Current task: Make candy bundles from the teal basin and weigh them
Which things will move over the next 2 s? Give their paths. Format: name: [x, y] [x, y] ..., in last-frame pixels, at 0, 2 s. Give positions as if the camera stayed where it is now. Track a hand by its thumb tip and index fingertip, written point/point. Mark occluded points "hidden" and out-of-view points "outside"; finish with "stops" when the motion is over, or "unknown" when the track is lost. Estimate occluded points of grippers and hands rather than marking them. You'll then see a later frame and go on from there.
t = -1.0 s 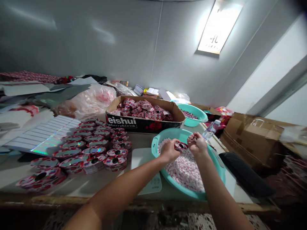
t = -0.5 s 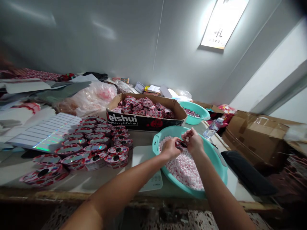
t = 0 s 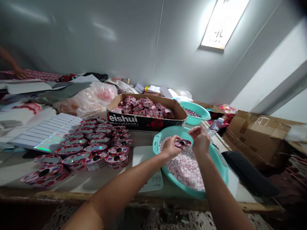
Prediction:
pink printed candy pouch: [182, 143] [146, 150]
left hand: [184, 151]/[182, 141] [147, 157]/[146, 148]
right hand: [202, 124]/[196, 130] [199, 193]/[197, 186]

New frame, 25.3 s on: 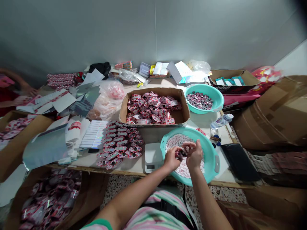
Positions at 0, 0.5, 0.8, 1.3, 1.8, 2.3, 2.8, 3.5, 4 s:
pink printed candy pouch: [180, 154] [182, 155] [183, 154] [182, 154] [174, 151] [175, 152] [181, 159] stops
handful of pink-white candies: hidden hidden hidden hidden hidden hidden [198, 154] [190, 153] [190, 152]
left hand: [180, 159]/[183, 151] [185, 159]/[186, 151] [184, 159]/[185, 151] [184, 161]/[183, 150] [182, 156]/[177, 146] [180, 157]/[178, 148] [179, 164]/[183, 156] [180, 162]/[184, 155] [181, 161]/[185, 154]
right hand: [198, 141]/[187, 144] [204, 140]/[193, 143] [204, 142]/[192, 143] [216, 148]/[199, 145] [183, 156]/[185, 157] [181, 154]/[183, 161] [203, 146]/[201, 148] [196, 144]/[192, 147] [196, 143]/[193, 149]

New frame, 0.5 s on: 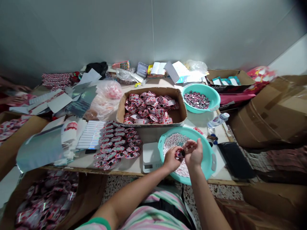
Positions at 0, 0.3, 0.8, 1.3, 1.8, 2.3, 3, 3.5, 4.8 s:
pink printed candy pouch: [179, 155] [180, 153] [179, 153] [172, 151] [173, 152] [179, 159] [179, 157] [179, 156] [171, 154]
handful of pink-white candies: hidden hidden hidden hidden hidden [195, 154] [187, 152] [187, 152] hidden
left hand: [182, 158]/[184, 151] [181, 158]/[183, 150] [181, 160]/[181, 149] [179, 155]/[175, 146] [177, 156]/[176, 147] [176, 163]/[180, 155] [177, 162]/[182, 155] [179, 160]/[182, 153] [175, 160]/[171, 149]
right hand: [200, 139]/[190, 143] [201, 141]/[189, 143] [212, 146]/[196, 144] [181, 156]/[182, 156] [179, 154]/[181, 161] [200, 145]/[198, 147] [193, 143]/[189, 146] [193, 142]/[190, 148] [206, 152]/[204, 159]

